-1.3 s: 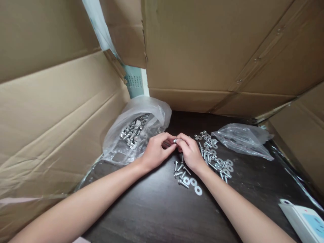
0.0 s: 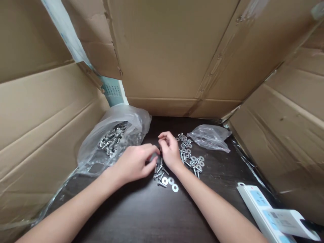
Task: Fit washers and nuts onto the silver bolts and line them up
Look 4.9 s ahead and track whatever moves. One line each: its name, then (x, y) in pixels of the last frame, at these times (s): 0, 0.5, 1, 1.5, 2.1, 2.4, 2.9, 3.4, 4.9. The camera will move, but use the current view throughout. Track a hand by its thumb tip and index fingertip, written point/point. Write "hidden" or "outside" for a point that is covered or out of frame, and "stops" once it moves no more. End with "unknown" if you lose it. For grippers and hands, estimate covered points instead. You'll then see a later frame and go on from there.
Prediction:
small silver washer: hidden hidden hidden hidden hidden hidden hidden (178, 140) (153, 143)
left hand: (154, 158)/(158, 158) (166, 174)/(166, 161) (173, 201)/(171, 179) (177, 183)/(173, 181) (161, 154)/(156, 148) (158, 150)/(155, 148) (158, 149)/(156, 145) (158, 149)/(156, 145) (153, 145)/(152, 139)
right hand: (160, 139)/(160, 138) (180, 138)/(177, 138) (173, 140)/(175, 143) (176, 149)/(182, 152) (161, 146)/(164, 152) (156, 147)/(158, 152) (179, 141)/(176, 139) (180, 141)/(179, 140) (155, 144)/(153, 142)

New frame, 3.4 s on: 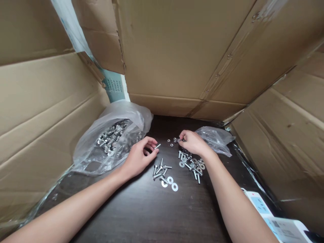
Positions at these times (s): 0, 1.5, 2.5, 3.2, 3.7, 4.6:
small silver washer: (180, 140) (154, 143) hidden hidden hidden hidden
silver nut: hidden hidden (174, 141) (160, 141) (156, 143) (155, 145)
left hand: (159, 149)/(157, 145) (154, 145)/(153, 138) (156, 148)/(155, 144) (156, 146)/(153, 141) (155, 145)/(153, 139) (155, 146)/(152, 143)
right hand: (182, 142)/(180, 141) (156, 144)/(154, 142) (175, 142)/(176, 144) (158, 140)/(161, 140) (155, 146)/(157, 140) (154, 142)/(157, 149)

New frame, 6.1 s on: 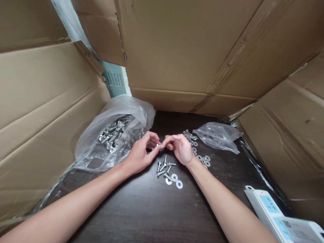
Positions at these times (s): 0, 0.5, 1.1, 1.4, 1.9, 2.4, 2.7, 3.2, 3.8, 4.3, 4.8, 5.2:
right hand: (173, 135)/(163, 149) (173, 135)/(162, 142) (169, 142)/(163, 146) (168, 143)/(163, 147) (168, 144)/(164, 150) (167, 144)/(164, 148) (167, 144)/(164, 147) (168, 143)/(164, 144) (169, 142)/(164, 142) (171, 142)/(163, 142) (169, 141)/(162, 142) (168, 141)/(163, 143)

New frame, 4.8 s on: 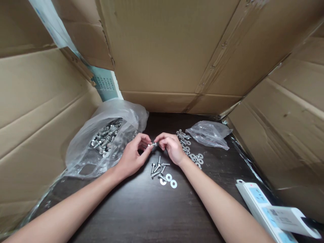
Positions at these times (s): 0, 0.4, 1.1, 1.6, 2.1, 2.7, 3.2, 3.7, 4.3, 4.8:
right hand: (161, 142)/(155, 143) (161, 142)/(156, 144) (159, 143)/(156, 145) (160, 142)/(156, 144) (162, 143)/(154, 143) (158, 143)/(154, 144) (158, 145)/(156, 147) (158, 145)/(155, 145) (156, 146)/(155, 146) (160, 143)/(154, 142)

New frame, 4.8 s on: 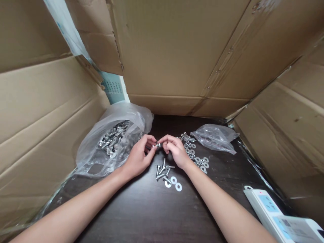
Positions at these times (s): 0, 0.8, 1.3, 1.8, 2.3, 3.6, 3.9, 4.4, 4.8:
right hand: (165, 145)/(159, 144) (166, 145)/(160, 144) (161, 147)/(158, 145) (162, 145)/(158, 144) (164, 145)/(159, 144) (162, 146)/(159, 145) (164, 146)/(160, 146) (163, 148)/(161, 152) (165, 147)/(163, 149)

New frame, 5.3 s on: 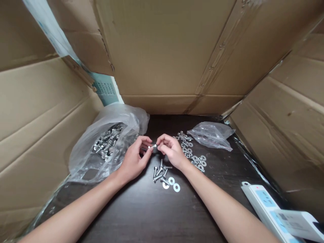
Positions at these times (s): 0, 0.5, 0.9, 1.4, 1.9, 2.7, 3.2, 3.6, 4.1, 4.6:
left hand: (153, 147)/(152, 142) (151, 146)/(151, 142) (152, 147)/(152, 142) (152, 147)/(151, 142) (152, 148)/(150, 140) (154, 149)/(155, 144) (155, 150)/(156, 147) (155, 149)/(156, 145) (156, 150)/(155, 145) (154, 148)/(152, 144)
right hand: (158, 146)/(158, 145) (157, 149)/(156, 150) (162, 146)/(155, 145) (158, 148)/(155, 146) (155, 146)/(155, 149) (156, 144)/(159, 152) (155, 143)/(159, 152) (156, 142)/(159, 151) (154, 143)/(157, 151) (156, 141)/(158, 148)

